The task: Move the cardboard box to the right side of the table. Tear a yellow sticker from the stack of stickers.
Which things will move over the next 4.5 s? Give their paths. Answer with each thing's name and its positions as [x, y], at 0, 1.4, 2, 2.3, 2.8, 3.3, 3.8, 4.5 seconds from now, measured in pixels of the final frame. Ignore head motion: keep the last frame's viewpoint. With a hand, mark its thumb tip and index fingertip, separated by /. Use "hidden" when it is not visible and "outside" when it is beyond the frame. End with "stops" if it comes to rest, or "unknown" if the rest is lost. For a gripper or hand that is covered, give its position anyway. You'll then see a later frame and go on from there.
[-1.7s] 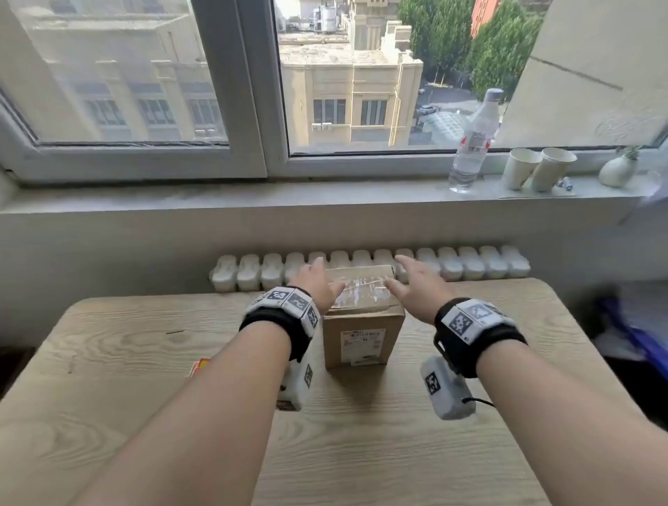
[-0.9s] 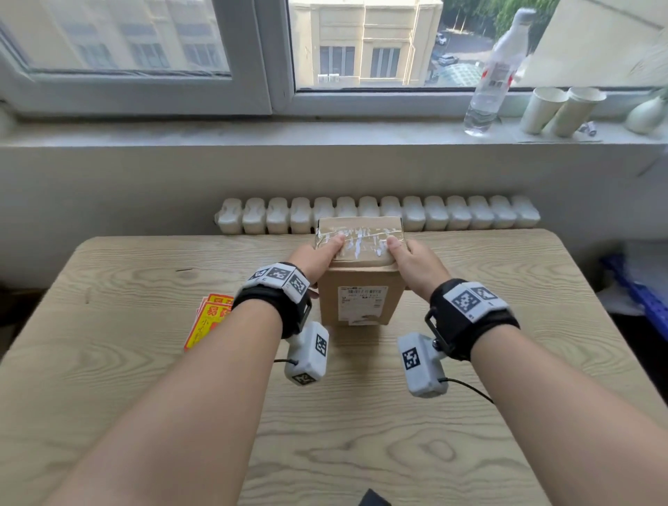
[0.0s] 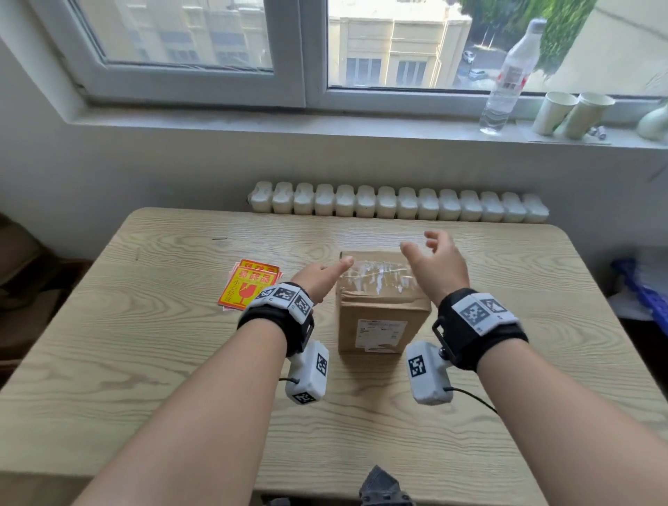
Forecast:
yellow fragile sticker: [248, 287] [257, 295] [247, 282] [249, 277] [240, 285] [235, 284] [256, 294] [246, 278]
left hand: [352, 256]/[339, 277] [241, 296]/[236, 274] [215, 257]/[220, 260] [207, 258]/[208, 257] [217, 261]/[215, 264] [234, 255]/[230, 256] [230, 261]/[225, 258] [225, 288]/[219, 286]
right hand: [403, 243]/[422, 232] [250, 295]/[274, 272] [260, 260]/[248, 255] [252, 248]/[243, 248] [240, 254]/[237, 245] [234, 256]/[225, 251] [246, 256]/[240, 257] [267, 251]/[260, 249]

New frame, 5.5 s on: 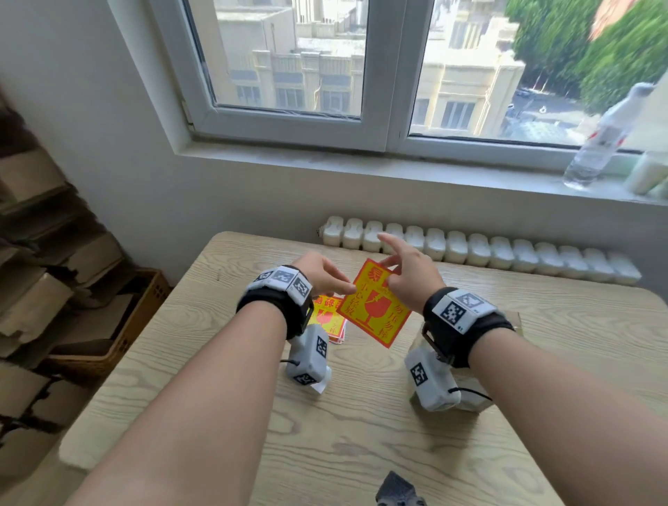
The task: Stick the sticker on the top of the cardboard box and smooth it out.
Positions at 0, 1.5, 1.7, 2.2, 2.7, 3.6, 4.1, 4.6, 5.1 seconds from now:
cardboard box: [470, 365] [470, 365] [470, 365] [470, 365] [470, 365] [468, 364] [475, 314] [461, 302] [461, 306]
yellow fragile sticker: [377, 303] [483, 330] [483, 330] [479, 330] [482, 330] [467, 336] [479, 291] [465, 279] [464, 278]
left hand: [357, 287]/[351, 286] [457, 334]/[447, 325] [461, 334]/[450, 328] [471, 327]/[441, 326] [469, 354]/[437, 326] [440, 285]/[427, 305] [451, 285]/[437, 285] [434, 273]/[436, 272] [436, 267]/[462, 246]
right hand: [393, 275]/[377, 232] [499, 336]/[514, 335] [497, 336]/[515, 335] [491, 332]/[516, 334] [489, 353]/[524, 362] [507, 301]/[511, 320] [510, 284]/[508, 303] [507, 284]/[494, 281] [491, 288]/[468, 251]

